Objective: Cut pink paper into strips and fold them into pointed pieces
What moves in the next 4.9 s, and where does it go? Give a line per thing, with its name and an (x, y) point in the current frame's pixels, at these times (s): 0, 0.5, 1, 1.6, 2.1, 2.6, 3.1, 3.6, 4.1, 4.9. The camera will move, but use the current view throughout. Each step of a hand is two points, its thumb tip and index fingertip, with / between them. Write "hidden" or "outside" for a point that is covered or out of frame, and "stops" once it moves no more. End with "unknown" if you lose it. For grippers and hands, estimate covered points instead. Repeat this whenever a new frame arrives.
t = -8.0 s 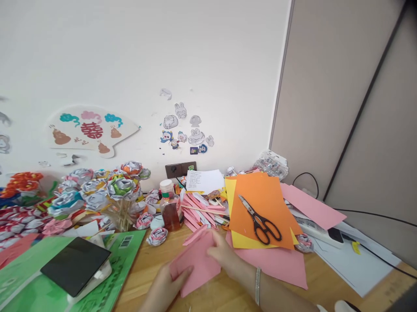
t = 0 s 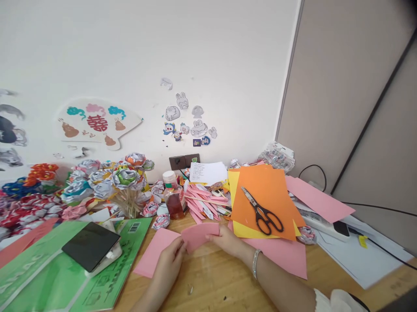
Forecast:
thin bunch of pink paper sheets: (199, 236) (199, 241) (198, 238) (202, 276) (198, 257) (196, 255) (196, 266) (196, 272) (195, 280) (197, 260)
left hand: (189, 243)/(188, 251) (188, 242)/(188, 250) (187, 242)/(180, 252) (206, 266)/(209, 278) (201, 253)/(203, 261) (199, 249)/(204, 262) (197, 245)/(200, 253) (197, 247)/(197, 260) (196, 247)/(192, 263) (198, 247)/(202, 250)
right hand: (204, 238)/(199, 231) (205, 241)/(200, 239) (210, 232)/(201, 226) (208, 248)/(199, 258) (206, 237)/(197, 227) (202, 236)/(195, 231) (203, 245)/(201, 254) (204, 251)/(202, 258) (203, 255)/(196, 259) (204, 239)/(198, 239)

